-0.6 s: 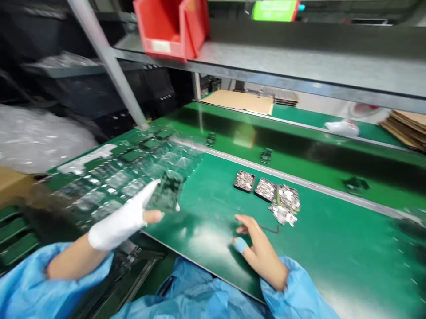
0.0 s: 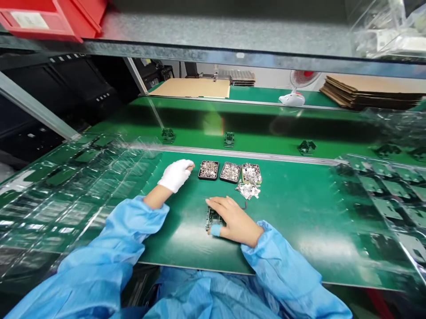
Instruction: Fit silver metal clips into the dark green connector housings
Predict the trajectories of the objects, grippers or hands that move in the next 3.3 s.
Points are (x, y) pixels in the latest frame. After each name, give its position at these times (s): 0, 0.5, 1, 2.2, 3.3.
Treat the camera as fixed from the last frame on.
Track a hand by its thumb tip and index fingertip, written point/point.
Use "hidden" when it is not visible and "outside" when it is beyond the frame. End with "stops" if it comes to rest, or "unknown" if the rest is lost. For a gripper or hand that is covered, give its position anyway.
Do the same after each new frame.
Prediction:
left hand: (190, 169)/(193, 170) (199, 166)/(200, 167) (201, 168)/(200, 171) (197, 211)/(200, 208) (217, 221)/(213, 202)
right hand: (212, 228)/(207, 202) (214, 217)/(210, 200) (219, 210)/(214, 195) (225, 203)/(220, 204) (225, 196)/(220, 198)

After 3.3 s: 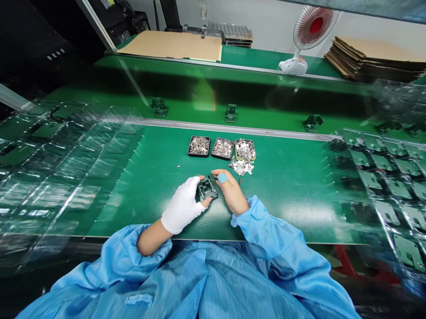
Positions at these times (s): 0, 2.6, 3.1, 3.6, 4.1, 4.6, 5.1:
dark green connector housing: (206, 190) (209, 186) (201, 190) (202, 194) stops
right hand: (218, 173)/(212, 175) (203, 206)/(203, 195) (204, 192)/(203, 185) (210, 187)/(213, 189) (214, 191)/(210, 193) stops

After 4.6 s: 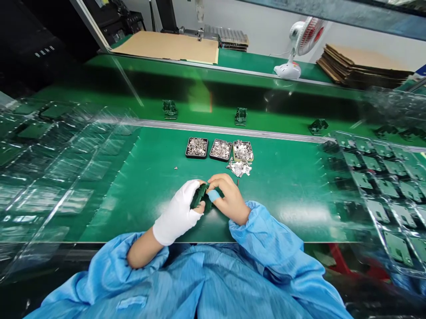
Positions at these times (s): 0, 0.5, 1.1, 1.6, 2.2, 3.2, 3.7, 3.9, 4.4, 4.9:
left hand: (202, 199)/(205, 184) (204, 190)/(207, 185) (200, 199)/(196, 181) (196, 157)/(194, 164) (193, 166)/(193, 169) (195, 166)/(200, 165) (199, 174)/(199, 179) (198, 172)/(198, 180) (200, 200)/(200, 182) (202, 196)/(199, 181)
right hand: (212, 191)/(209, 193) (211, 192)/(208, 193) (226, 173)/(224, 174) (228, 157)/(222, 156) (227, 150)/(223, 150) (210, 156)/(210, 154) (194, 171)/(200, 171) (196, 175)/(200, 175) (211, 186)/(209, 187) (208, 187)/(206, 189)

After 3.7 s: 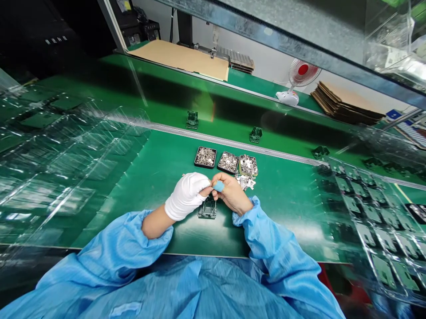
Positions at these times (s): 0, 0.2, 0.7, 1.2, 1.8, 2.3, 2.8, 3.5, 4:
left hand: (212, 186)/(209, 190) (213, 183)/(209, 190) (207, 211)/(208, 192) (211, 207)/(210, 192) (208, 202)/(207, 199) (205, 202)/(203, 203) (207, 211)/(204, 188) (199, 220)/(198, 201) (199, 222)/(198, 203)
right hand: (210, 183)/(213, 183) (212, 186)/(212, 186) (221, 197)/(219, 199) (218, 199)/(216, 201) (217, 202)/(211, 200) (215, 206)/(209, 205) (223, 199)/(218, 198) (223, 213)/(216, 211) (221, 214)/(216, 213)

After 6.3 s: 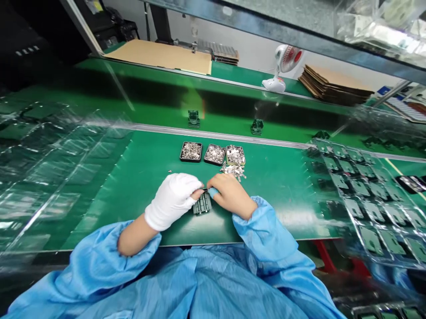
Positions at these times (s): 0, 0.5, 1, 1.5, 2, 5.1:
dark green connector housing: (202, 203) (203, 205) (203, 207) (203, 207) (204, 206) (138, 112)
left hand: (202, 189)/(199, 188) (194, 192)/(199, 188) (195, 195)/(200, 193) (194, 195)/(200, 193) (199, 191)/(198, 189) unknown
right hand: (214, 190)/(208, 190) (204, 189)/(202, 192) (202, 193)/(200, 194) (201, 193)/(200, 195) (202, 193)/(200, 189) (184, 213)/(180, 186)

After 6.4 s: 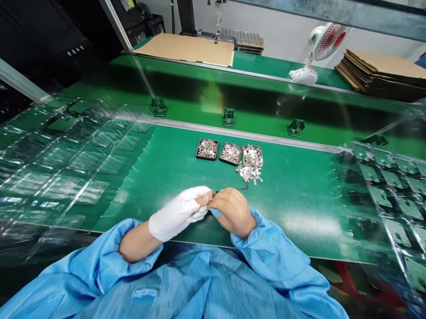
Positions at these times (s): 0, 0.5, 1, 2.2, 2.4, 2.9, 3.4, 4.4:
dark green connector housing: hidden (208, 202) (203, 202) (206, 200) (207, 199) (211, 199) (206, 192) (208, 194)
left hand: (213, 195)/(205, 204) (208, 212)/(206, 185) (209, 206)/(208, 190) (206, 196)/(213, 188) (208, 195)/(214, 188) (211, 198)/(213, 188) (208, 198)/(203, 179) (226, 154)/(225, 155)
right hand: (214, 208)/(205, 206) (229, 185)/(229, 188) (214, 199)/(211, 201) (214, 196)/(213, 196) (214, 196)/(213, 197) (219, 196)/(215, 197) (224, 185)/(222, 180) (235, 177)/(231, 178)

